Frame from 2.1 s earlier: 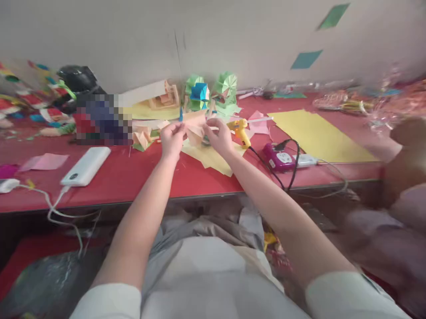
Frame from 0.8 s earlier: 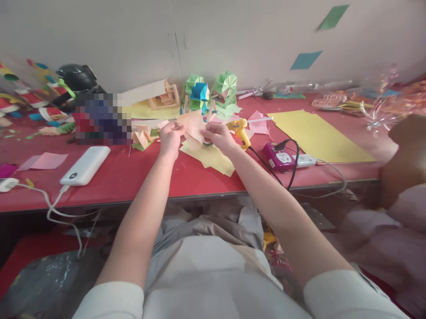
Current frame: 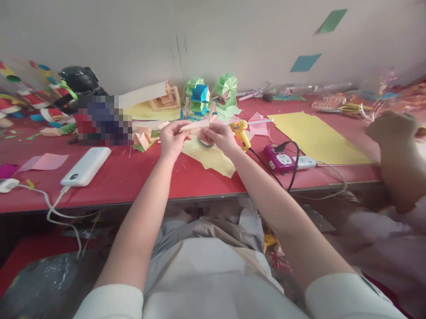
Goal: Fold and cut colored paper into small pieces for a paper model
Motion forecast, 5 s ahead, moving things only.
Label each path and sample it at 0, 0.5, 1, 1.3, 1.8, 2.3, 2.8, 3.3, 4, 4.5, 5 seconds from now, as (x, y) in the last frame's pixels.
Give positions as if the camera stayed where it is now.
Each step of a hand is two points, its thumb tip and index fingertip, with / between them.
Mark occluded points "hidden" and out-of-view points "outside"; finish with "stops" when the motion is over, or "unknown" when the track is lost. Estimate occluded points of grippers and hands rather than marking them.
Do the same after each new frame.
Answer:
peach paper sheet: (194, 126) (200, 131) (197, 140) (198, 140) (193, 143) (195, 145) (201, 143) (202, 144) (202, 141) (202, 143) (197, 143)
left hand: (191, 128)/(190, 123) (192, 127)/(187, 122) (197, 133)/(193, 132) (192, 132)/(190, 131) (189, 128)/(187, 130) (199, 133)/(195, 128) (204, 134)/(200, 134) (204, 134)/(203, 132) (205, 136)/(203, 132) (205, 133)/(203, 133) (196, 132)/(195, 131)
right hand: (201, 128)/(203, 135) (204, 127)/(209, 122) (200, 132)/(201, 134) (201, 132)/(199, 129) (204, 134)/(194, 131) (197, 133)/(196, 131) (202, 130)/(204, 135) (203, 129)/(205, 134) (203, 127)/(207, 133) (202, 128)/(206, 134) (198, 135)/(202, 127)

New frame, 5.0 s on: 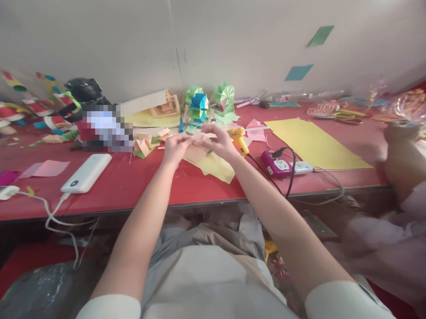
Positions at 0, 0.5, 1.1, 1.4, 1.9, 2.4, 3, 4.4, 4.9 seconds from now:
right hand: (197, 142)/(201, 134) (198, 140)/(200, 143) (197, 143)/(198, 144) (197, 142)/(197, 144) (197, 143)/(198, 145) (198, 142)/(200, 144) (200, 141)/(204, 142) (203, 133)/(210, 140) (202, 133)/(204, 140)

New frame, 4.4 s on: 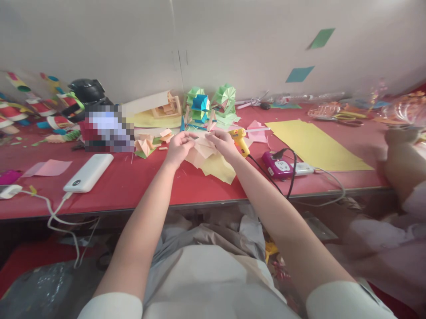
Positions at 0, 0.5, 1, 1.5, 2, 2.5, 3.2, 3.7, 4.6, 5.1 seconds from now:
right hand: (205, 134)/(212, 141) (204, 134)/(205, 141) (206, 134)/(207, 141) (202, 135)/(206, 141) (203, 135)/(208, 145) (205, 134)/(211, 144) (200, 138)/(204, 145) (201, 137)/(202, 142) (200, 137)/(207, 146) (202, 133)/(204, 142)

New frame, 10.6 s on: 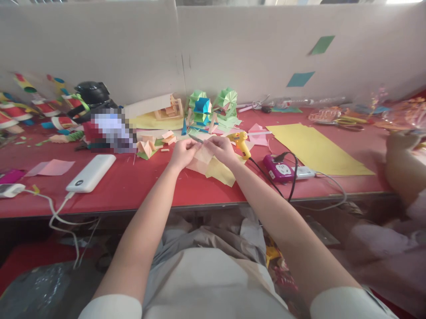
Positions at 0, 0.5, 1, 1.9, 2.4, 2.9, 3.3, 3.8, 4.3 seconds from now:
peach paper sheet: (201, 157) (200, 153) (200, 152) (199, 150) (199, 147) (200, 142) (198, 136) (198, 133) (201, 144)
left hand: (206, 143)/(201, 148) (201, 139)/(199, 142) (200, 141)/(197, 143) (198, 139)/(196, 141) (197, 138)/(193, 141) (198, 139)/(194, 139) (196, 141)/(198, 139) (195, 136)/(185, 126) (195, 149)/(196, 139)
right hand: (204, 141)/(209, 149) (204, 138)/(210, 149) (203, 139)/(206, 146) (205, 135)/(210, 146) (206, 135)/(210, 146) (205, 135)/(206, 141) (210, 131)/(209, 139) (203, 140)/(209, 141) (206, 140)/(209, 131)

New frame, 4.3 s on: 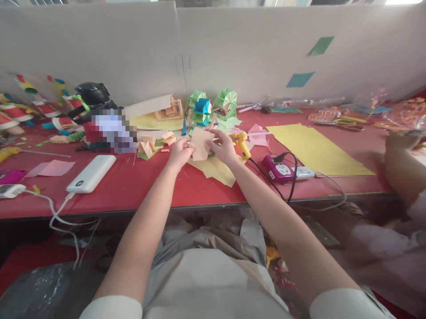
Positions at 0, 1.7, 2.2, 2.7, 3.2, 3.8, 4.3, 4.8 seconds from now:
peach paper sheet: (201, 144) (201, 147) (195, 145) (196, 146) (202, 141) (207, 143) (206, 141) (208, 139)
left hand: (195, 149)/(196, 140) (190, 147)/(195, 144) (195, 141)/(191, 139) (191, 145)/(190, 134) (199, 146)/(198, 139) (201, 149)/(203, 133) (198, 145)/(199, 132) (198, 139)/(202, 136)
right hand: (206, 140)/(209, 132) (202, 145)/(208, 149) (203, 150)/(194, 145) (201, 150)/(196, 147) (210, 144)/(208, 136) (211, 143)/(210, 145) (207, 146)/(210, 147) (205, 141)/(207, 144)

